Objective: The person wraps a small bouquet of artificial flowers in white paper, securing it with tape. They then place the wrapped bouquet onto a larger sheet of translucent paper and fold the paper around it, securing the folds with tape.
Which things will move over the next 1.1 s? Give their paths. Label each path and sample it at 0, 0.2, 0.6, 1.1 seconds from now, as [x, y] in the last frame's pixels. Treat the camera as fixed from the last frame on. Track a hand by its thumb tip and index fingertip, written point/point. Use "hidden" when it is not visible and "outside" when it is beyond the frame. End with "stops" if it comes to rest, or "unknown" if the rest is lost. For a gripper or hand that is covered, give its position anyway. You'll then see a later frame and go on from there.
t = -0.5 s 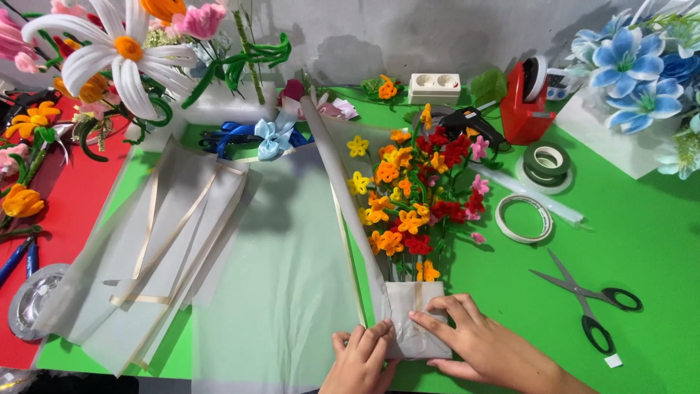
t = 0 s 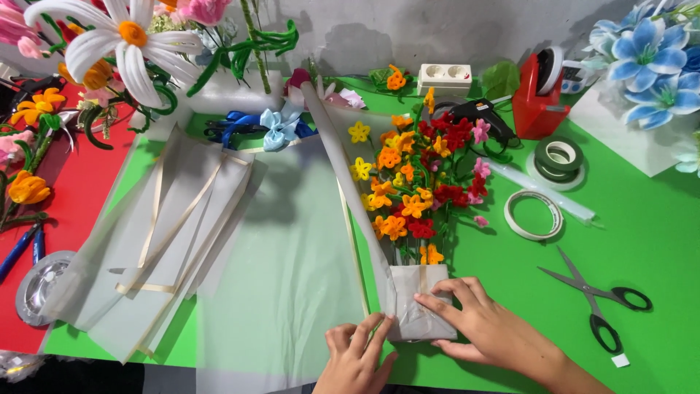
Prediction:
left hand: [393, 352]/[389, 320] [389, 352]/[391, 321] [388, 348]/[379, 304] [378, 327]/[371, 288]

